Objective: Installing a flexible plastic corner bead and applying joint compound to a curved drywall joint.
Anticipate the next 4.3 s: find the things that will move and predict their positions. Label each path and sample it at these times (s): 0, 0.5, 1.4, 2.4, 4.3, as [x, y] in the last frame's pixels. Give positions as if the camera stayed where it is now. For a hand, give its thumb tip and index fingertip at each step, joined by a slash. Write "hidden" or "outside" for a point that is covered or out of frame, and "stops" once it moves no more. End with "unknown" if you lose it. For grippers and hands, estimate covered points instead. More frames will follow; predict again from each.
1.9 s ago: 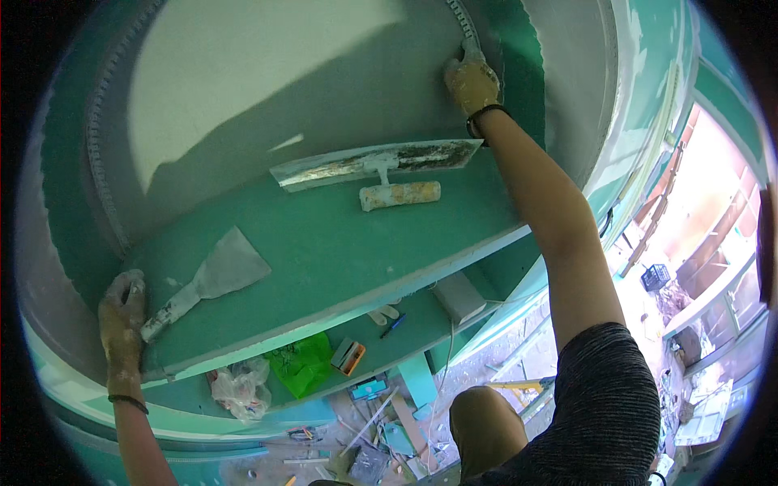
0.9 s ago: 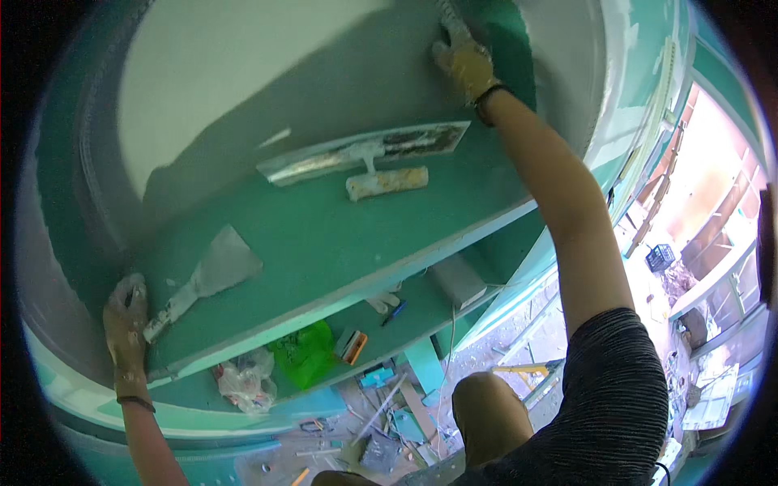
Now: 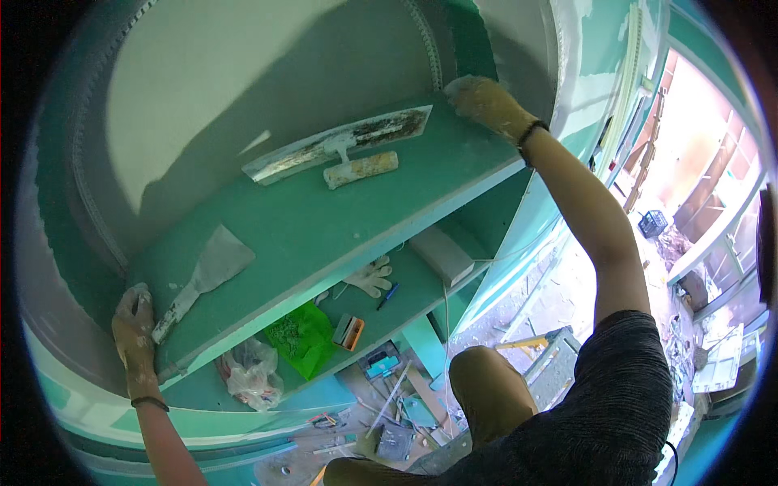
wide metal taping knife: [342, 146] [342, 146] [352, 141] [261, 34] [290, 22]
right hand: [451, 94]/[445, 90] [419, 106]/[422, 108] [412, 120]/[407, 96] [248, 34]/[258, 19] [286, 7]/[296, 3]

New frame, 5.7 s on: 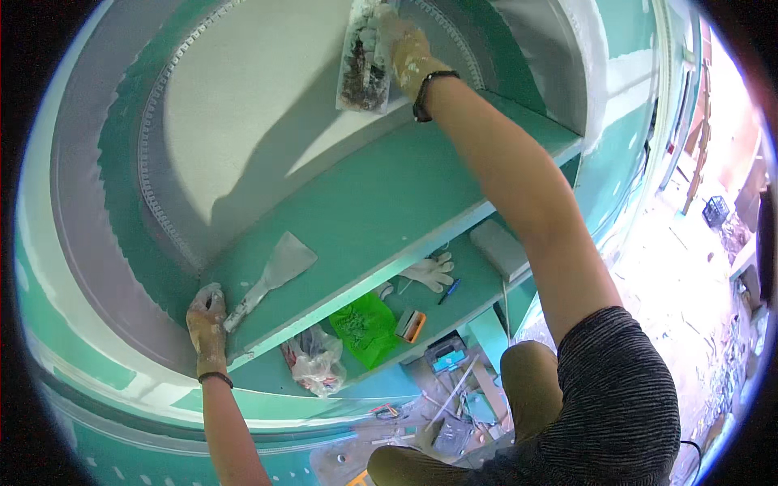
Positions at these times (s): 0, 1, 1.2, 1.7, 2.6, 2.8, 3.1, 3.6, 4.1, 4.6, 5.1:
wide metal taping knife: [368, 51] [377, 73] [368, 86] [384, 90] [431, 90] [443, 87] [406, 104] [467, 85] [481, 81] [486, 81] [341, 98]
left hand: [217, 294]/[218, 288] [208, 309]/[208, 306] [202, 310]/[201, 307] [201, 313]/[200, 307] [208, 306]/[208, 301] [211, 303]/[208, 296] [202, 309]/[203, 303] [205, 302]/[203, 296] [211, 299]/[205, 292] [213, 311]/[204, 301] [213, 314]/[214, 307]
right hand: [372, 35]/[370, 25] [395, 51]/[382, 60] [385, 61]/[377, 64] [417, 64]/[398, 65] [441, 81]/[433, 73] [444, 87]/[431, 68] [425, 56]/[406, 65] [481, 98]/[477, 80] [478, 99]/[475, 83] [470, 101]/[455, 82] [391, 117]/[378, 102]

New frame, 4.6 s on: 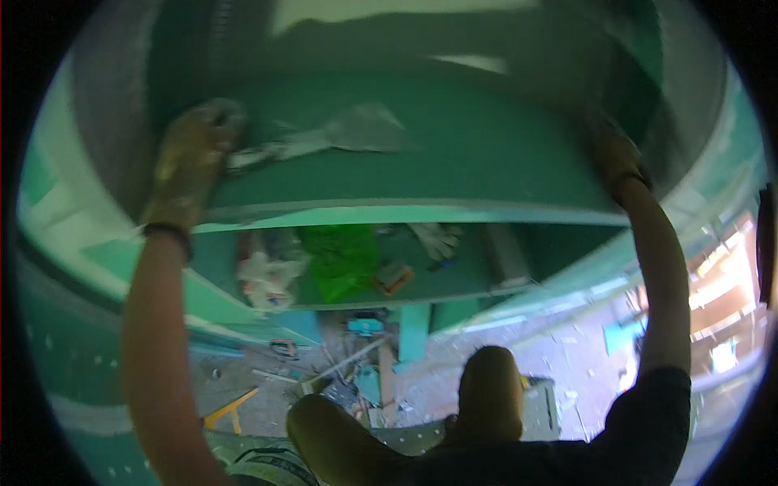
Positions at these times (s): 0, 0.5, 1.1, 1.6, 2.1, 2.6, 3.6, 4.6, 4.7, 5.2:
wide metal taping knife: [604, 131] [519, 45] outside outside outside outside outside outside outside outside
left hand: [225, 130]/[218, 113] [223, 132]/[225, 128] [210, 145]/[212, 134] [211, 146]/[212, 133] [212, 148]/[214, 135] [222, 143]/[222, 132] [215, 148]/[216, 134] unknown
right hand: [583, 133]/[580, 111] [546, 95]/[542, 76] outside outside outside outside outside outside outside outside

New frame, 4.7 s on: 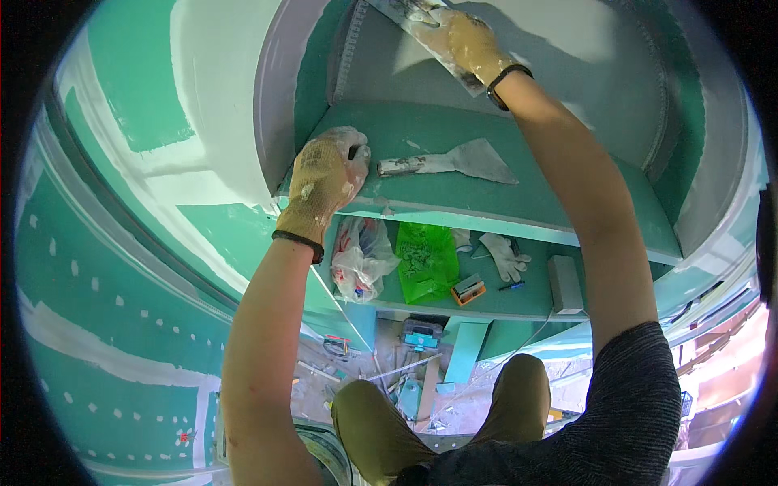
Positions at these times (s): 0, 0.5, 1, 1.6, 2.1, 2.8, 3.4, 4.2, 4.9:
wide metal taping knife: [430, 30] [430, 38] [410, 41] [408, 43] [396, 39] [406, 78] [394, 80] [419, 74] [438, 92]
right hand: [416, 28]/[431, 15] [415, 39]/[429, 21] [405, 55]/[420, 36] [402, 56]/[419, 39] [389, 54]/[406, 34] [406, 92]/[410, 75] [390, 90]/[393, 83] [425, 71]/[421, 64] [409, 82]/[425, 78]

